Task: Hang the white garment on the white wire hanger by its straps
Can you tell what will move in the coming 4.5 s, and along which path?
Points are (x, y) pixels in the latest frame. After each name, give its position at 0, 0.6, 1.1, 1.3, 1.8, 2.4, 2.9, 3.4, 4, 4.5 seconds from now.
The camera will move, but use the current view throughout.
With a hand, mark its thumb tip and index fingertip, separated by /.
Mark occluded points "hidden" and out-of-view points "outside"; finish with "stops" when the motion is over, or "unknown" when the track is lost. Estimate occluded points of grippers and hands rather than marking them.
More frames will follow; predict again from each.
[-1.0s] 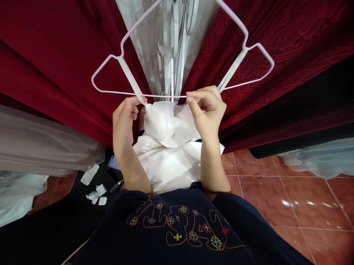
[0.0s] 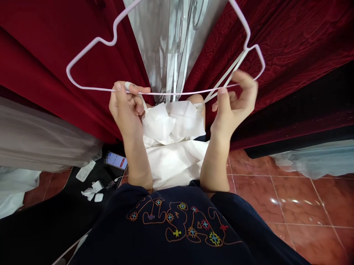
pale pink-white wire hanger: (171, 40) (182, 46) (186, 43) (189, 43) (191, 44) (195, 40) (195, 41) (194, 40) (201, 40) (198, 41)
white garment with straps: (174, 144) (174, 140) (177, 143) (177, 144) (174, 144) (178, 144) (182, 142) stops
left hand: (111, 75)/(139, 94) (110, 82)/(140, 94) (122, 74)/(144, 95) (124, 85)/(125, 79) (130, 79)/(117, 60) (87, 71)/(104, 65) (96, 84)/(112, 96) (92, 81)/(112, 96) (89, 83)/(116, 98) (85, 83)/(115, 98)
right hand: (223, 87)/(231, 73) (290, 54)/(275, 36) (210, 87)/(202, 93) (209, 90)/(202, 94) (211, 90)/(205, 95) (211, 92)/(204, 95) (300, 68)/(300, 63) (249, 57)/(259, 52) (227, 97)/(233, 92) (235, 89)/(218, 109)

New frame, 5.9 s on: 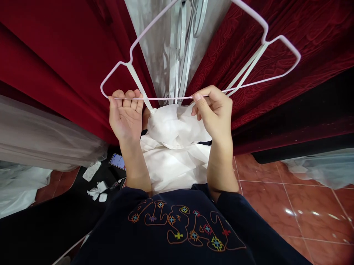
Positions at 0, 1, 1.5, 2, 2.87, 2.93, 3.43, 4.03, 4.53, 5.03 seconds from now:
pale pink-white wire hanger: (199, 48) (177, 49) (173, 50) (174, 50) (194, 54) (191, 54) (201, 48) (196, 44) stops
white garment with straps: (177, 147) (173, 148) (177, 147) (178, 148) (169, 147) (169, 147) (173, 146) (178, 147) (179, 144) (177, 148)
left hand: (103, 89)/(126, 98) (123, 92)/(141, 101) (117, 86)/(137, 105) (120, 87)/(139, 104) (103, 100)/(97, 92) (104, 100)/(91, 87) (121, 77)/(121, 83) (87, 89)/(118, 100) (97, 91)/(115, 100) (102, 91)/(118, 101)
right hand: (198, 94)/(195, 102) (189, 98)/(187, 104) (224, 77)/(223, 85) (283, 92)/(269, 91) (195, 94)/(191, 96) (193, 94)/(189, 97) (196, 95)/(191, 99) (270, 77)/(255, 75) (261, 51)/(266, 42) (274, 50)/(295, 31)

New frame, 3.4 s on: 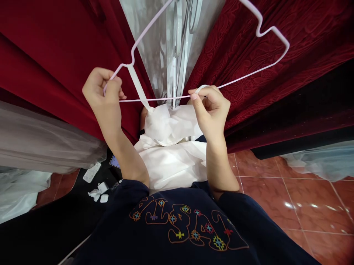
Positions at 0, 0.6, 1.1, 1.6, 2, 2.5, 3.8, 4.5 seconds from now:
pale pink-white wire hanger: (196, 46) (191, 42) (187, 43) (189, 43) (189, 44) (192, 45) (195, 42) (175, 45)
left hand: (116, 77)/(117, 84) (83, 90)/(114, 101) (92, 93)/(111, 101) (98, 92)/(114, 102) (96, 89)/(114, 103) (97, 90)/(116, 102) (110, 92)/(118, 92) (111, 81)/(137, 100)
right hand: (193, 94)/(188, 98) (267, 73)/(252, 71) (257, 46)/(262, 37) (270, 45)/(291, 25) (232, 80)/(252, 76) (206, 93)/(209, 83) (180, 98)/(177, 98) (217, 88)/(230, 64)

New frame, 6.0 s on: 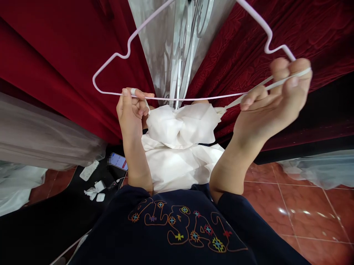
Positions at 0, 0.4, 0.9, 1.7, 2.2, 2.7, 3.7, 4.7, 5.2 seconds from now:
pale pink-white wire hanger: (196, 48) (200, 47) (199, 52) (209, 50) (209, 46) (203, 43) (196, 46) (199, 52) (179, 50)
white garment with straps: (181, 146) (180, 146) (173, 147) (176, 147) (178, 148) (185, 145) (179, 147) (173, 147) (176, 148)
left hand: (113, 78)/(141, 99) (124, 79)/(145, 100) (106, 101)/(110, 92) (156, 91)/(142, 71) (94, 90)/(129, 101) (87, 86)/(115, 104) (93, 81)/(117, 106) (89, 90)/(108, 85) (128, 86)/(148, 96)
right hand: (296, 78)/(285, 68) (229, 91)/(219, 83) (226, 91)/(214, 86) (212, 95)/(214, 87) (211, 97)/(209, 86) (283, 78)/(308, 67) (188, 107)/(182, 99) (192, 106)/(183, 108) (242, 89)/(245, 81)

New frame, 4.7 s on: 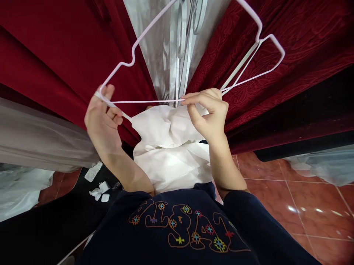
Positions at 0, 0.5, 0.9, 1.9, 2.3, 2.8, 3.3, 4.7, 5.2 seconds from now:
pale pink-white wire hanger: (195, 50) (174, 50) (179, 49) (194, 46) (194, 48) (203, 44) (203, 45) (191, 46) (193, 47)
left hand: (88, 94)/(106, 88) (125, 88)/(146, 97) (122, 85)/(143, 101) (139, 94)/(144, 91) (107, 100)/(96, 86) (123, 74)/(136, 63) (120, 62)/(127, 78) (81, 89)/(119, 104) (88, 88)/(123, 105)
right hand: (191, 104)/(182, 108) (241, 85)/(244, 77) (238, 76)/(234, 77) (208, 89)/(203, 90) (205, 90)/(201, 92) (209, 91)/(204, 93) (207, 94)/(203, 96) (239, 67)/(257, 39) (189, 105)/(185, 97)

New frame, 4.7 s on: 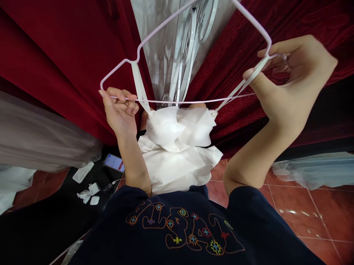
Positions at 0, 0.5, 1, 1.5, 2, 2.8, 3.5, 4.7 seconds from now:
pale pink-white wire hanger: (200, 53) (200, 54) (206, 55) (208, 52) (191, 55) (193, 54) (190, 54) (201, 58)
white garment with straps: (180, 149) (177, 149) (175, 150) (171, 150) (176, 148) (179, 149) (182, 145) (173, 149)
left hand: (83, 83)/(122, 102) (92, 82)/(126, 103) (158, 101)/(162, 112) (96, 86)/(106, 74) (136, 86)/(156, 98) (133, 82)/(147, 106) (130, 81)/(144, 107) (99, 102)/(90, 97)
right hand: (239, 77)/(257, 53) (192, 108)/(189, 100) (191, 101)/(188, 101) (192, 101)/(187, 101) (213, 101)/(215, 92) (230, 90)/(231, 87) unknown

